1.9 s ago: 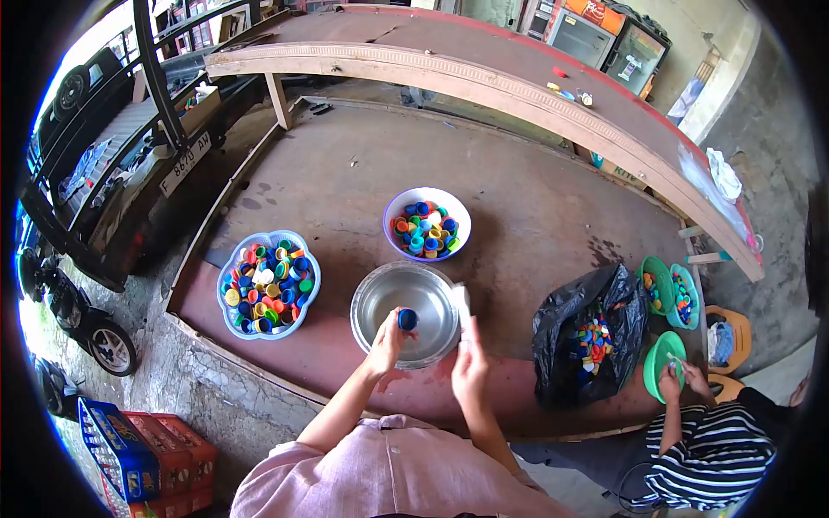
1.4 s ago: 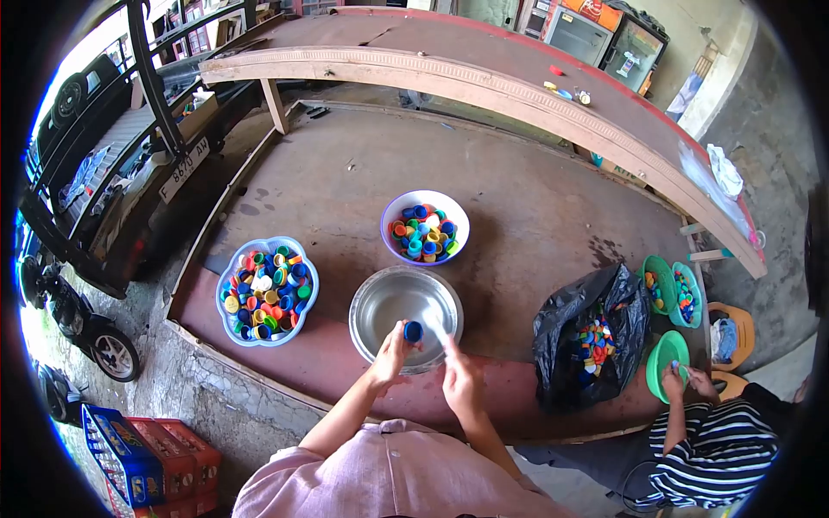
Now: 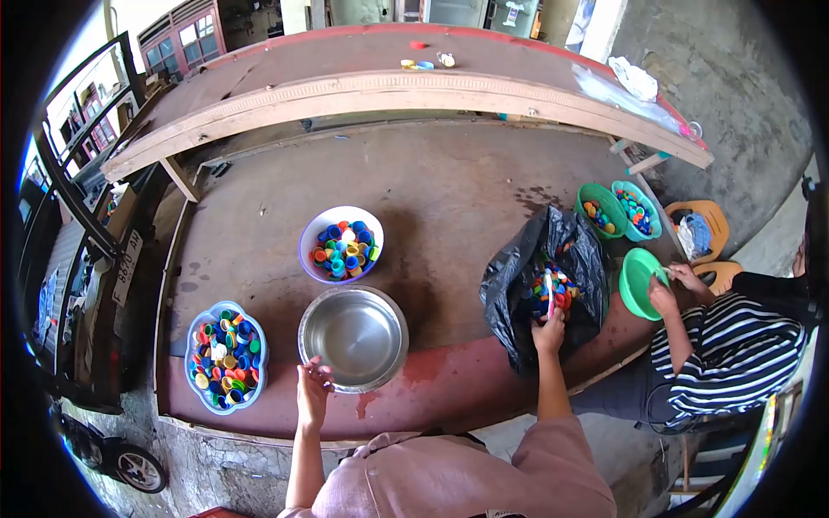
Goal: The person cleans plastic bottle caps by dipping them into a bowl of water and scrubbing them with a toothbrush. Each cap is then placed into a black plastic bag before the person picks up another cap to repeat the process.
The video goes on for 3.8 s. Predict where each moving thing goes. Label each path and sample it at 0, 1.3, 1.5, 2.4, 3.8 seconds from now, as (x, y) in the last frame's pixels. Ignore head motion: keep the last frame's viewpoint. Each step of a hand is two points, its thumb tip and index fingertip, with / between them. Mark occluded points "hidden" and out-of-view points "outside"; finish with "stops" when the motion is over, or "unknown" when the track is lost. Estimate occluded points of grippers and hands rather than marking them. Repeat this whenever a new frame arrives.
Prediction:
pink and white toothbrush: (551, 295) (439, 372) (444, 363) (431, 367) (424, 355)
blue bottle cap: hidden (353, 357) (343, 334) (361, 340) (356, 343)
left hand: (296, 361)/(319, 355) (361, 361)/(349, 350) (349, 339)/(339, 326) (363, 348)/(357, 326) (361, 352)/(321, 298)
right hand: (535, 317)/(552, 306) (420, 392)/(434, 392) (424, 382)/(436, 381) (415, 382)/(429, 385) (416, 379)/(423, 366)

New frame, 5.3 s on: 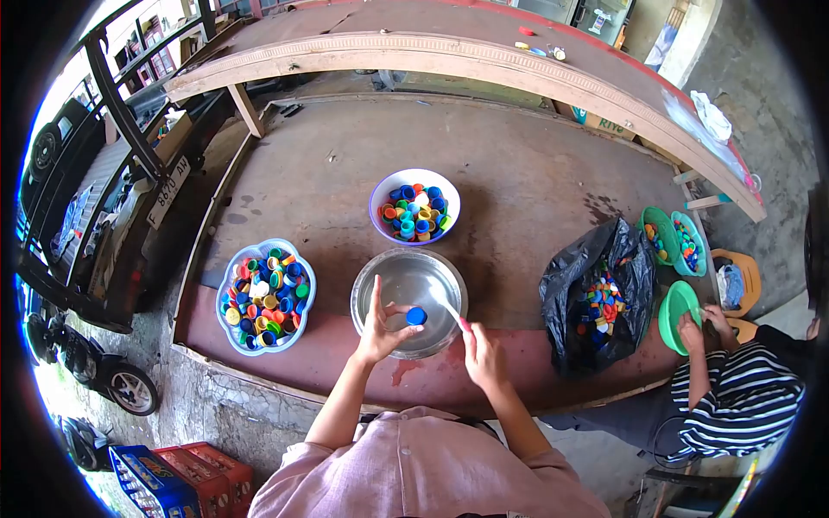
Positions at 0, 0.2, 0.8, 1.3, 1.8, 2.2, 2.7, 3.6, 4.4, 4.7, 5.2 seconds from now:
pink and white toothbrush: (460, 321) (459, 322) (445, 338) (438, 338) (439, 333) (456, 314) (460, 311) (444, 320) (457, 311) stops
left hand: (421, 327)/(377, 273) (420, 326)/(379, 274) (421, 330)/(374, 272) (419, 327)/(373, 269) (425, 327)/(379, 268) (422, 325)/(372, 267) (420, 324)/(370, 267) (421, 315)/(411, 294) (418, 322)/(406, 302) (418, 320)/(417, 302) (394, 306)/(408, 305)
right hand: (466, 330)/(467, 331) (464, 330)/(464, 331) (455, 345)/(455, 344) (452, 346)/(455, 343) (454, 341)/(459, 338) (465, 323)/(470, 318) (462, 319)/(468, 315) (457, 343)/(450, 314) (466, 333)/(463, 306) (469, 334)/(469, 307) (464, 330)/(467, 304)

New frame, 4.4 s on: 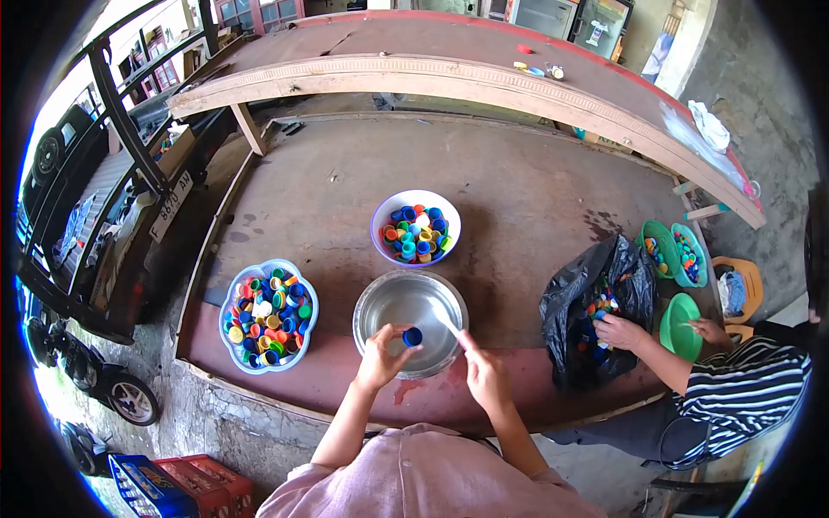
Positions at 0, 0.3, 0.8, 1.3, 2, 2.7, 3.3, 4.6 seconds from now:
pink and white toothbrush: (457, 333) (457, 334) (458, 331) (468, 327) (494, 361) (602, 313) (475, 360) (474, 354)
blue bottle cap: hidden hidden hidden hidden hidden hidden (444, 376) (413, 322)
left hand: (419, 344)/(407, 324) (419, 342)/(418, 324) (395, 328)/(409, 327) (401, 328)/(420, 338) (399, 239)/(420, 254) (359, 331)/(379, 328) (429, 366)/(444, 369) (413, 331)/(413, 313)
right hand: (467, 354)/(463, 328) (469, 356)/(469, 330) (464, 352)/(467, 326) (474, 349)/(478, 326) (500, 380)/(503, 360) (597, 337)/(607, 320) (453, 383)/(460, 380) (449, 378)/(459, 374)

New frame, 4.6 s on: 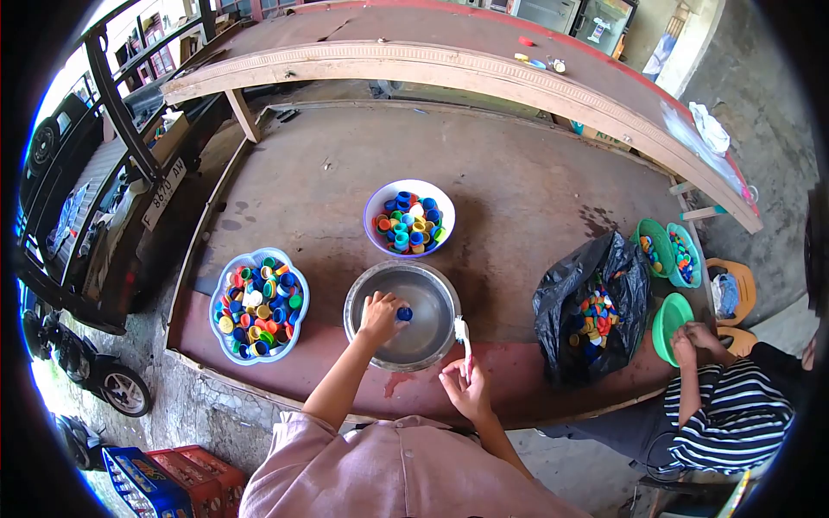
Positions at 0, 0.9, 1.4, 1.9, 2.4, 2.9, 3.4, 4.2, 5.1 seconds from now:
pink and white toothbrush: (466, 348) (474, 354) (475, 364) (465, 352) (434, 342) (438, 332) (437, 333) (445, 334) (446, 309)
blue bottle cap: (404, 313) (402, 283) (404, 318) (405, 320) (402, 330) (402, 328) (401, 324) (407, 328) (416, 331)
left hand: (405, 323)/(405, 304) (403, 296)/(400, 271) (401, 324)/(407, 286) (407, 331)/(395, 276) (408, 339)/(364, 280) (408, 339)/(360, 278) (403, 335)/(368, 287) (405, 336)/(371, 286) (422, 343)/(415, 317)
right hand: (441, 372)/(451, 368) (446, 379)/(457, 376) (446, 389)/(462, 387) (454, 376)/(463, 367) (446, 363)/(438, 338) (451, 353)/(446, 329) (447, 353)/(442, 326) (451, 350)/(452, 328) (425, 330)/(424, 338)

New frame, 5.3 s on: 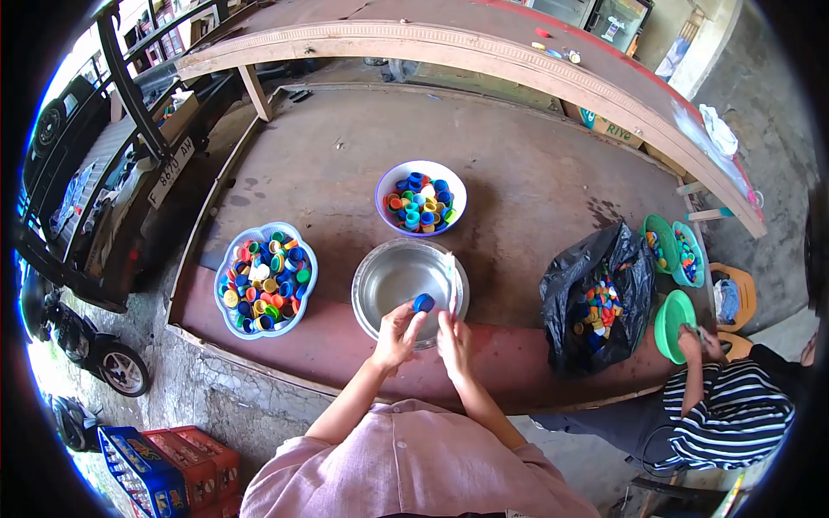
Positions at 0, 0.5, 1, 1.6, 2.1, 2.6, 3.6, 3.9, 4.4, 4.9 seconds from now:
pink and white toothbrush: (452, 290) (434, 326) (456, 309) (434, 315) (445, 311) (453, 309) (409, 285) (438, 310) (464, 302) (470, 303)
blue bottle cap: (424, 303) (417, 299) (409, 304) (409, 301) (405, 296) (408, 296) (419, 303) (397, 297) (407, 301) (410, 299)
left hand: (427, 317)/(426, 302) (417, 311)/(413, 298) (409, 312)/(409, 303) (399, 302)/(407, 304) (395, 298)/(398, 282) (400, 296)/(404, 285) (422, 310)/(417, 297) (380, 285)/(407, 293) (390, 289)/(417, 301) (393, 287)/(418, 301)
right hand: (441, 311)/(434, 314) (455, 343)/(444, 322) (466, 326)/(462, 300) (446, 339)/(444, 311) (456, 335)/(456, 307) (457, 332)/(461, 304) (422, 318)/(424, 285) (443, 329)/(442, 303) (466, 328)/(474, 301) (467, 325)/(480, 299)

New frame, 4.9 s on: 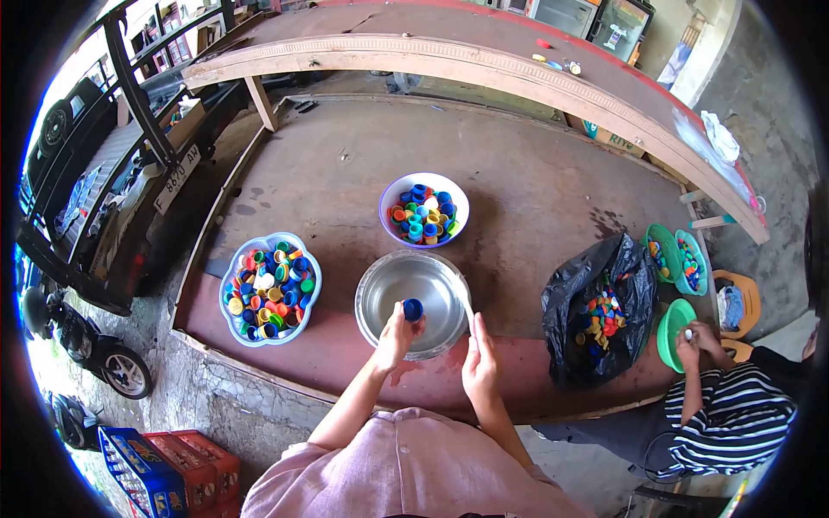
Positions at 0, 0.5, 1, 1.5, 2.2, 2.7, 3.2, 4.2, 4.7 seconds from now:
pink and white toothbrush: (470, 315) (470, 324) (471, 336) (542, 354) (605, 325) (514, 347) (461, 359) (484, 346) (483, 340)
blue bottle cap: (412, 310) (420, 319) (426, 330) hidden hidden hidden hidden hidden hidden
blue bottle cap: hidden hidden hidden hidden hidden (481, 364) (432, 376) (415, 308) (419, 302)
left hand: (395, 298)/(420, 312) (407, 305)/(428, 317) (414, 317)/(431, 338) (418, 267)/(434, 274) (375, 345)/(411, 332) (463, 355)/(481, 351) (433, 388)/(440, 367) (415, 315)/(420, 298) (420, 311)/(420, 294)
right hand: (468, 336)/(480, 311) (469, 344)/(477, 322) (476, 358)/(482, 338) (543, 371)/(546, 358) (593, 347)/(603, 341) (488, 372)/(501, 366) (441, 384)/(452, 372) (459, 360)/(471, 359) (458, 355)/(470, 353)

